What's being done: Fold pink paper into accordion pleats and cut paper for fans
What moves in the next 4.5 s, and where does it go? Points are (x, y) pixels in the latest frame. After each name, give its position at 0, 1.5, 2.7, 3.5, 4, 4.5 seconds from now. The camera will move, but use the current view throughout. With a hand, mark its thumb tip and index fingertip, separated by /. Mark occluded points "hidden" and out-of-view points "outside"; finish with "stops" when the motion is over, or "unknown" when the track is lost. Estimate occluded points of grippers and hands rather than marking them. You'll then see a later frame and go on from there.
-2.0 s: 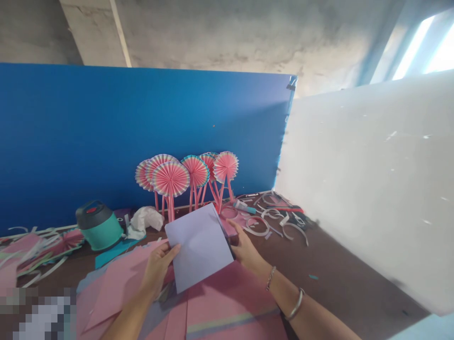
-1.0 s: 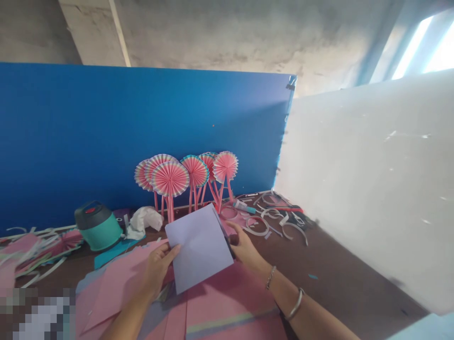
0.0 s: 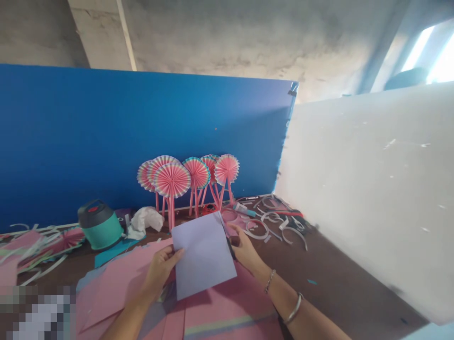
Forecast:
lavender square paper: (203, 255) (181, 235) stops
black-handled scissors: (229, 242) (228, 244) (223, 251) stops
left hand: (186, 249)/(188, 246) (168, 238)/(169, 237) (164, 238)/(165, 237) stops
right hand: (223, 245)/(227, 227) (218, 245)/(221, 233) (215, 259)/(217, 237) stops

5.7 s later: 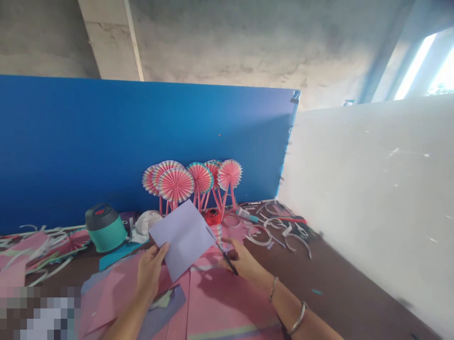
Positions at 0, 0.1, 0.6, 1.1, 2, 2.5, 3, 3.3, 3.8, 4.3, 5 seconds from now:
lavender square paper: (182, 239) (182, 240) (181, 239) (180, 238) (181, 239) (179, 238) (177, 237) (176, 236) (186, 243) (188, 244) (192, 247)

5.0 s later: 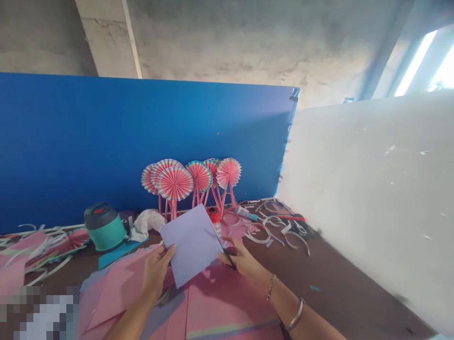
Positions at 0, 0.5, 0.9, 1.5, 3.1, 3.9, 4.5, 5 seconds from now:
lavender square paper: (191, 245) (191, 244) (191, 245) (191, 245) (199, 254) stops
left hand: (178, 245)/(179, 242) (178, 245)/(180, 240) (178, 244)/(179, 241) (178, 244)/(179, 242) (185, 250)/(186, 247) (189, 253)/(189, 251) stops

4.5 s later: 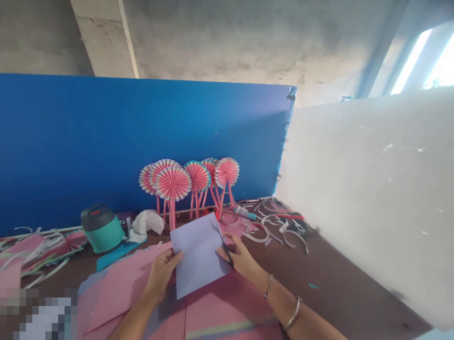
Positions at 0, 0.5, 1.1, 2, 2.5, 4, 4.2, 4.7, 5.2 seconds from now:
lavender square paper: (200, 255) (200, 255) (201, 257) (204, 263) (204, 263) (175, 237) stops
left hand: (187, 252)/(188, 251) (187, 252)/(188, 252) (187, 253)/(188, 252) (191, 256)/(191, 257) (191, 256)/(191, 257) (161, 241)/(162, 240) stops
right hand: (217, 250)/(221, 237) (217, 251)/(222, 236) (218, 249)/(223, 236) (219, 247)/(223, 236) (220, 246)/(224, 234) (228, 243)/(225, 241) (230, 242)/(226, 244) (229, 244)/(224, 247) (217, 260)/(215, 254)

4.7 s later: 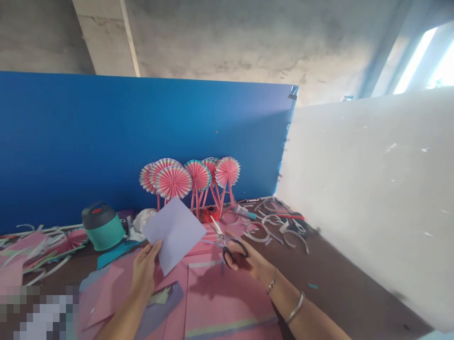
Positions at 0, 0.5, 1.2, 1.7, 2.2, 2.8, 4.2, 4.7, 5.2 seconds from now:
black-handled scissors: (225, 242) (223, 252) stops
left hand: (164, 241)/(163, 241) (163, 240)/(164, 240) (166, 241)/(165, 240) (167, 242)/(166, 245) (167, 242)/(165, 247) (168, 242)/(164, 249) (168, 242)/(163, 250) (168, 241)/(166, 245) (168, 241)/(167, 244)
right hand: (229, 243)/(225, 246) (218, 259)/(215, 253) (214, 260)/(214, 256) stops

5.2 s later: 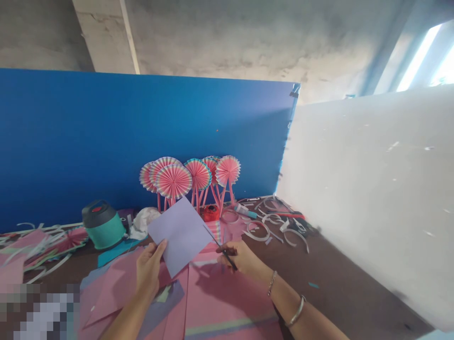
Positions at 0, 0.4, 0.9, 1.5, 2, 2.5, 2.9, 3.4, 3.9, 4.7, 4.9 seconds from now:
lavender square paper: (180, 236) (181, 237) (179, 236) (184, 239) (181, 237) (183, 239) (185, 240) (189, 244) stops
left hand: (168, 240)/(167, 242) (171, 240)/(169, 242) (167, 240)/(167, 241) (173, 242)/(173, 243) (168, 241)/(168, 242) (171, 241)/(172, 242) (174, 243)/(172, 245) (178, 244)/(177, 247) (179, 244)/(180, 243) stops

